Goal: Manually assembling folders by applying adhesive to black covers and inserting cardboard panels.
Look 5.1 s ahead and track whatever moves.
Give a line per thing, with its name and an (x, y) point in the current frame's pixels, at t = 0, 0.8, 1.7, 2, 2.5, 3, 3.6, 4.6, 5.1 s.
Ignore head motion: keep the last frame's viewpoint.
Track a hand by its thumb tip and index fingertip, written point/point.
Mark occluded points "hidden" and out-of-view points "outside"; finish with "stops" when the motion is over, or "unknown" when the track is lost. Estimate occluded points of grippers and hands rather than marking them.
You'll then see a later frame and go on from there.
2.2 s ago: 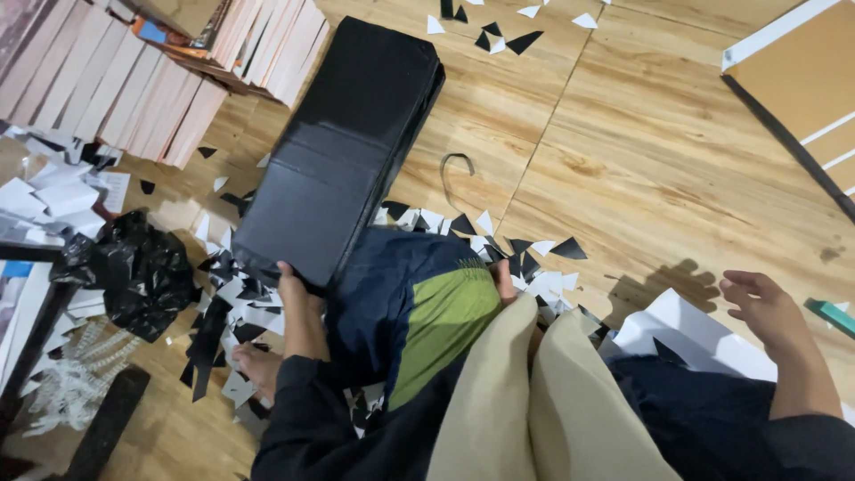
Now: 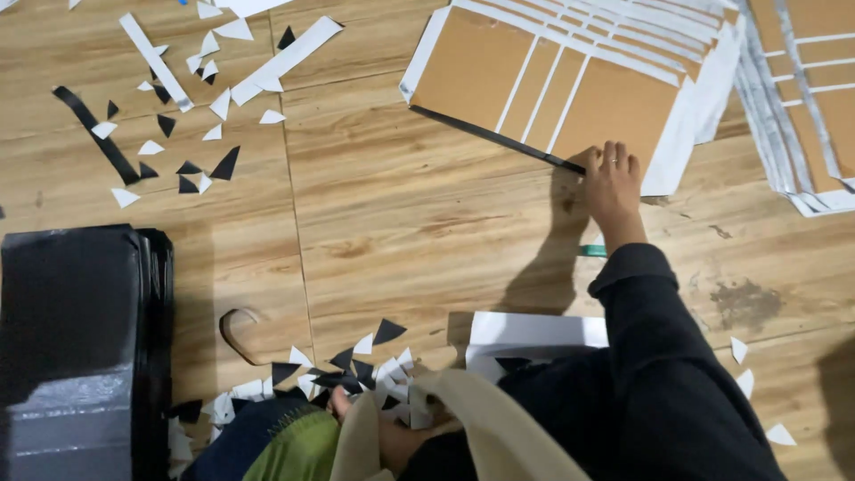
black folder cover with cardboard panels: (548, 91) (418, 227) (391, 299) (405, 250) (411, 240) (404, 232) (400, 253) (402, 242) (385, 236)
left hand: (183, 477)/(180, 451) (360, 275)/(377, 256) (324, 342)/(345, 325) (325, 285)/(313, 273) (332, 265)/(316, 253) (321, 227)/(314, 230) (284, 262)/(287, 262) (351, 320)/(354, 317) (317, 307)/(313, 297)
right hand: (591, 172)/(594, 151) (497, 282)/(475, 269) (533, 298)/(489, 289) (503, 222)/(501, 219) (489, 220)/(484, 196) (482, 216)/(466, 193) (492, 224)/(482, 226) (488, 294)/(491, 279) (473, 259)/(475, 262)

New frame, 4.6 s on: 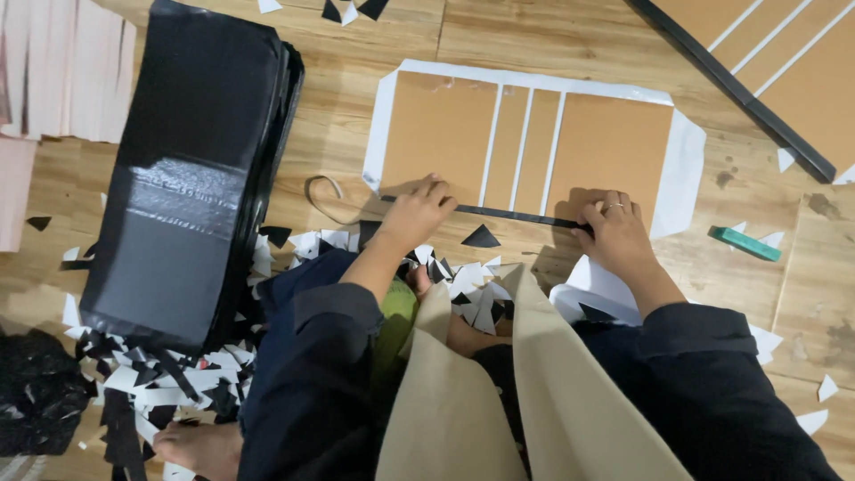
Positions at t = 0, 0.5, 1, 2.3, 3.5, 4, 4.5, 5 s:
black folder cover with cardboard panels: (524, 147) (533, 125) (552, 165) (537, 127) (521, 131) (513, 149) (514, 148) (527, 151)
left hand: (442, 206)/(447, 204) (442, 171)/(442, 160) (424, 121)/(430, 111) (449, 205)/(465, 173) (458, 212)/(452, 190) (439, 122)/(443, 71) (435, 106)/(439, 56) (432, 189)/(443, 177)
right hand: (577, 234)/(587, 221) (608, 185)/(611, 188) (657, 141)/(657, 141) (579, 225)/(578, 195) (594, 220)/(597, 215) (605, 125)/(601, 70) (612, 127)/(626, 82) (627, 226)/(615, 214)

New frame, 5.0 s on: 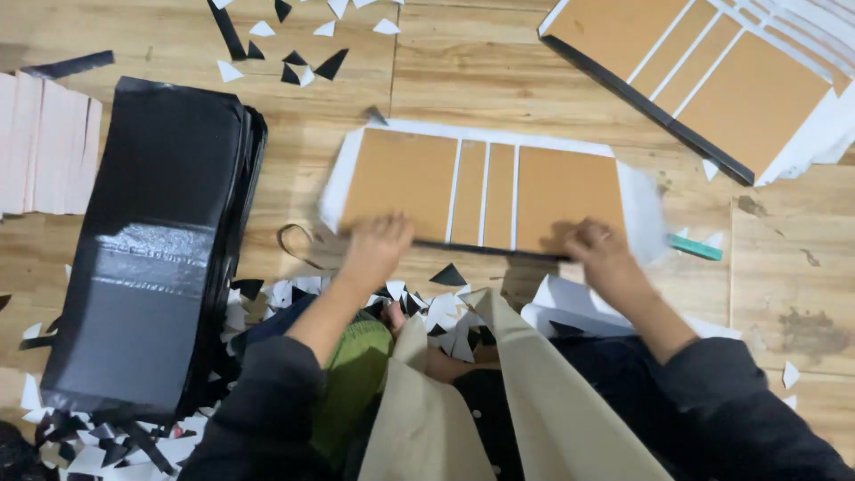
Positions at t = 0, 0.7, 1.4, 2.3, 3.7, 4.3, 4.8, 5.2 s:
black folder cover with cardboard panels: (484, 191) (512, 153) (474, 176) (466, 179) (467, 170) (472, 175) (478, 175) (472, 170)
small green block tool: (695, 247) (695, 247) (695, 247) (695, 247) (528, 210) (578, 205) (356, 246) (373, 233)
left hand: (400, 234)/(408, 223) (398, 127)/(407, 103) (404, 180)/(404, 111) (473, 235)/(459, 176) (487, 232)/(456, 170) (425, 228)/(405, 177) (396, 199)/(403, 186) (379, 181)/(397, 174)
right hand: (584, 250)/(572, 240) (606, 161)/(626, 130) (556, 172)/(550, 110) (582, 194)/(605, 167) (535, 248)/(536, 216) (581, 218)/(587, 213) (386, 249)/(374, 252) (397, 240)/(394, 248)

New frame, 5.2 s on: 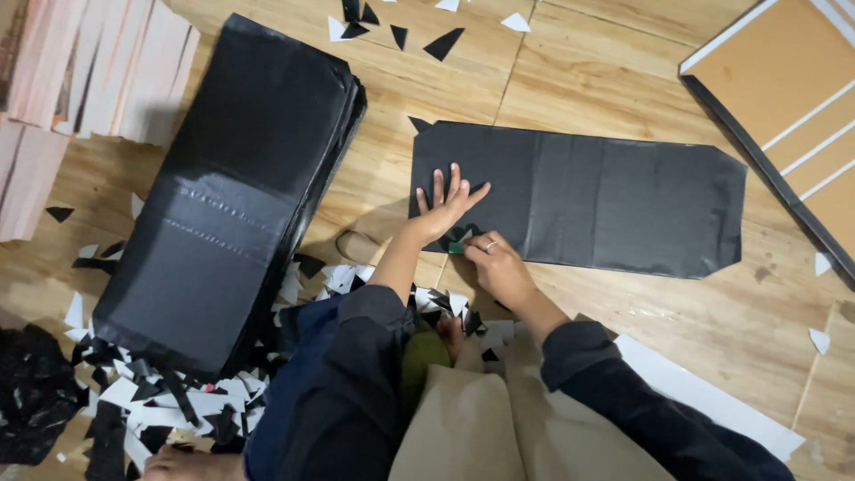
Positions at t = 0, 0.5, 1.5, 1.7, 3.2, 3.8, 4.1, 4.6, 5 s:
black folder cover with cardboard panels: (570, 200) (569, 203) (565, 190) (588, 211) (633, 193) (568, 232) (562, 235) (563, 250) (563, 250)
black folder cover with cardboard panels: (802, 120) (802, 120) (802, 120) (802, 120) (802, 120) (802, 120) (802, 120) (802, 120) (854, 159)
small green block tool: (458, 244) (620, 272) (763, 335) hidden hidden (768, 337) stops
left hand: (469, 187)/(485, 182) (508, 256)/(494, 193) (501, 235)/(516, 226) (524, 224)/(536, 216) (506, 203)/(506, 196) (535, 293)/(527, 236) (531, 302)/(530, 238) (535, 300)/(534, 233) (541, 288)/(543, 232)
right hand: (473, 253)/(468, 260) (629, 288)/(622, 285) (759, 323)/(774, 327) (738, 287)/(814, 271) (777, 257)/(765, 252) (617, 313)/(620, 301) (713, 280)/(721, 278) outside outside

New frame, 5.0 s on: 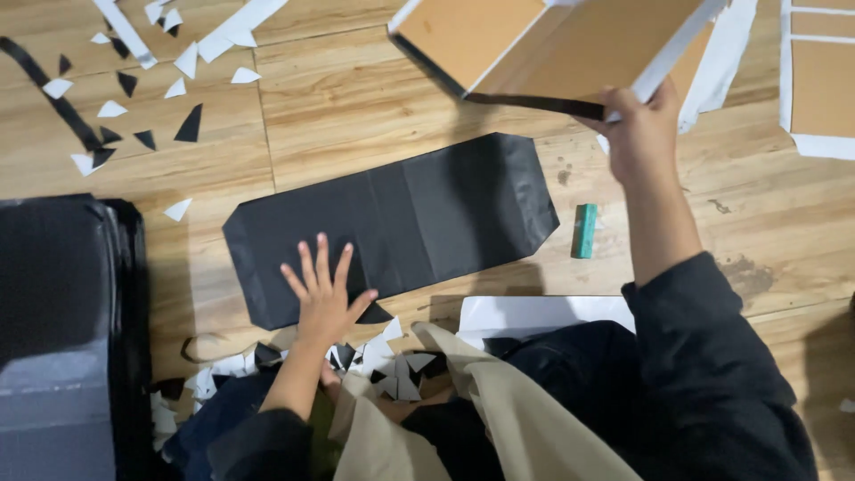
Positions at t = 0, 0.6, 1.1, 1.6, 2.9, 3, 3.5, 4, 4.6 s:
black folder cover with cardboard panels: (554, 47) (330, 215) (366, 296) (367, 291) (365, 221) (354, 228) (357, 243) (350, 251) (307, 259)
small green block tool: (585, 230) (585, 230) (585, 230) (585, 230) (585, 230) (558, 236) (425, 269) (519, 235) (481, 247)
left hand: (377, 292)/(347, 244) (260, 323)/(250, 332) (324, 363)/(334, 351) (291, 308)/(306, 297) (417, 270)/(396, 227) (418, 274)/(395, 227) (420, 277)/(400, 227) (422, 277)/(399, 229) (342, 276)/(309, 221)
right hand: (608, 94)/(627, 72) (580, 272)/(598, 202) (455, 336)/(423, 305) (485, 266)/(468, 250) (478, 180)/(482, 144) (538, 195)/(552, 179) (441, 274)/(450, 259) (522, 245)/(534, 239) (504, 251)/(494, 241)

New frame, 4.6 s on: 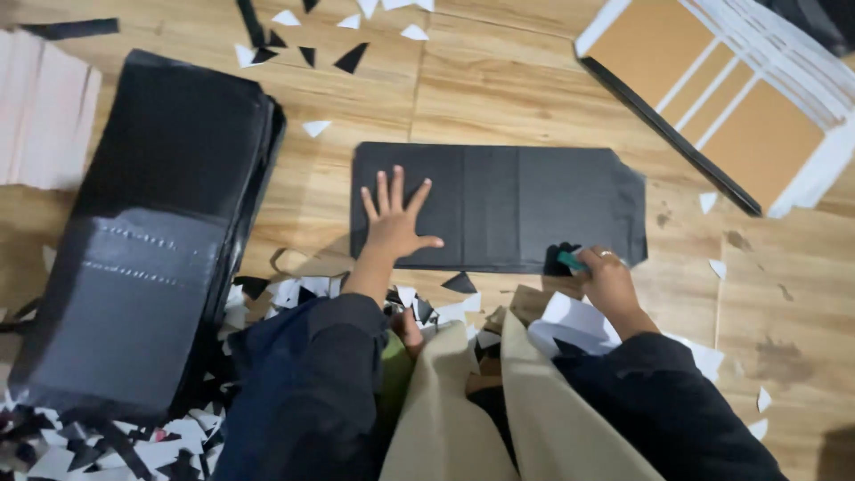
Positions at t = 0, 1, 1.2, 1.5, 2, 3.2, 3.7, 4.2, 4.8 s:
black folder cover with cardboard panels: (489, 206) (502, 198) (526, 202) (558, 209) (580, 215) stops
black folder cover with cardboard panels: (708, 94) (708, 94) (708, 94) (708, 94) (708, 94) (609, 184) (507, 253) (483, 259) (508, 170)
small green block tool: (572, 261) (534, 260) (578, 259) (658, 269) hidden (711, 283) stops
left hand: (442, 243)/(433, 183) (437, 244)/(411, 179) (438, 244)/(412, 180) (441, 244)/(412, 177) (446, 249)/(421, 179) (500, 232)/(548, 218) (442, 283)/(459, 270) (419, 288)/(444, 284) (430, 158)/(446, 105)
right hand: (582, 274)/(577, 261) (545, 274)/(541, 259) (581, 276)/(585, 262) (648, 279)/(664, 276) (692, 253)/(726, 255) (628, 248)/(616, 230) (587, 308)/(567, 294) (594, 297)/(571, 279) (588, 173)/(613, 135)

